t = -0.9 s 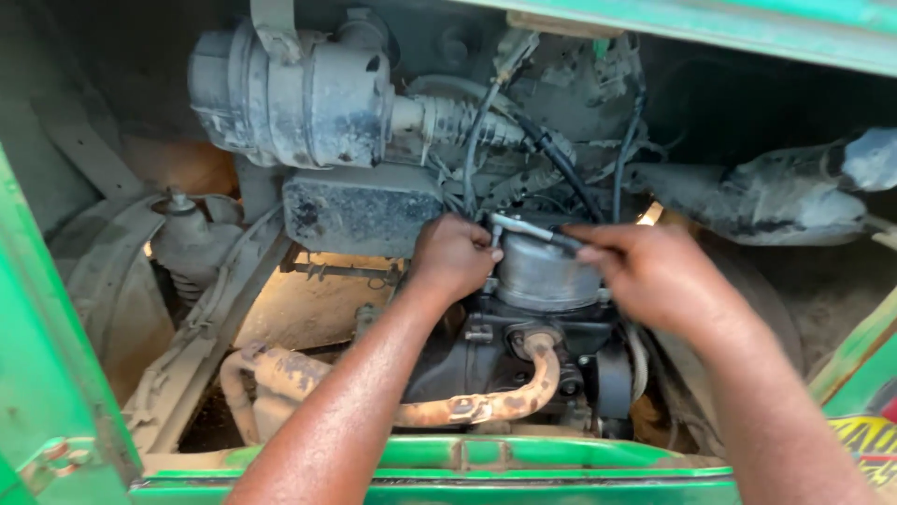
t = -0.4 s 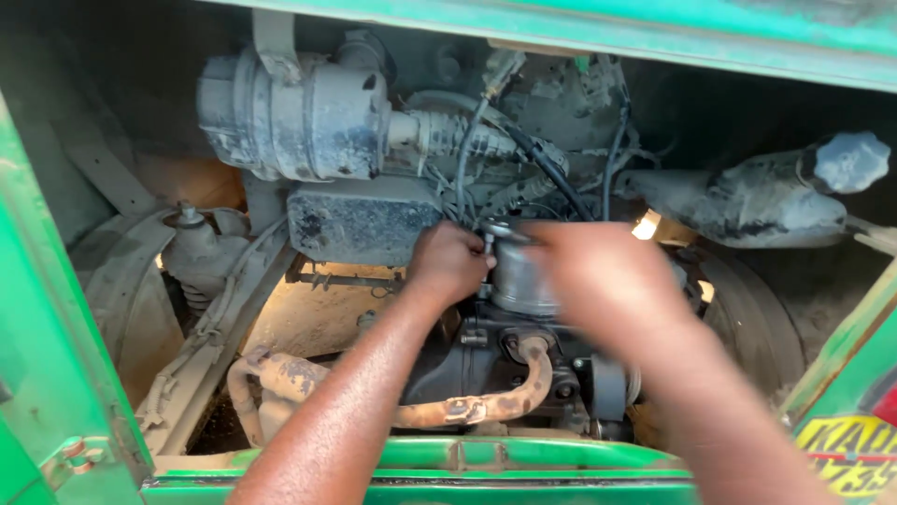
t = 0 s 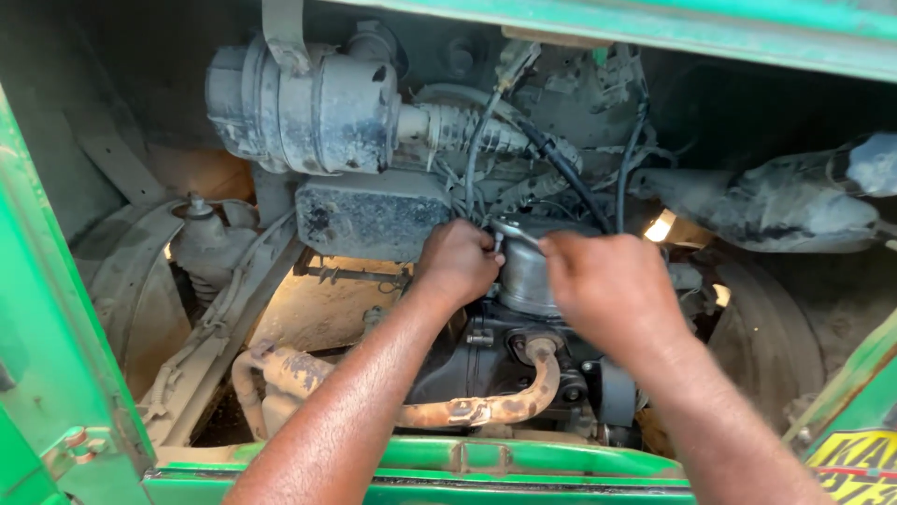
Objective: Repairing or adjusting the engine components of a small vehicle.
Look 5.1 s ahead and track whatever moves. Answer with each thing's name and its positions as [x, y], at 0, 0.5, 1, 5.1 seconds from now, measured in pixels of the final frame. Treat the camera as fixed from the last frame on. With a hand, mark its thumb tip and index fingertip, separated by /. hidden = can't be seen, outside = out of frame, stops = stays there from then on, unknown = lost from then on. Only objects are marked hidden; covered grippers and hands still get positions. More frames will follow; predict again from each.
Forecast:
metal ratchet wrench with socket extension: [521, 237] [544, 234] [524, 232] [717, 232]
left hand: [501, 259]/[490, 256] [499, 253]/[488, 251] [508, 258]/[498, 260] [670, 399]/[668, 409]
right hand: [539, 251]/[540, 249] [570, 256]/[560, 230] [534, 248]/[551, 232] [733, 245]/[734, 219]

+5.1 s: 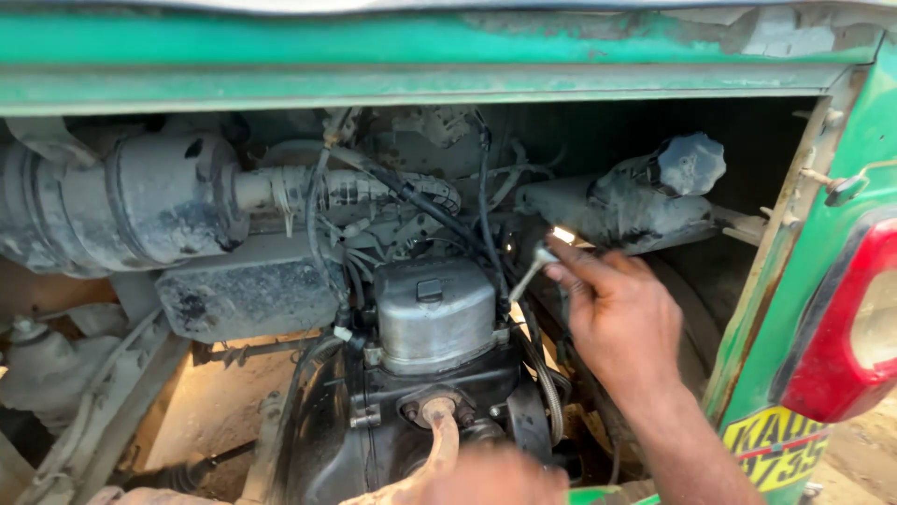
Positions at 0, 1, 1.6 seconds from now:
metal ratchet wrench with socket extension: [541, 258] [512, 275] [514, 276]
left hand: [503, 471]/[507, 480] [490, 256]/[473, 261] [493, 255]/[479, 257]
right hand: [556, 269]/[554, 241] [524, 283]/[500, 262] [521, 282]/[510, 265]

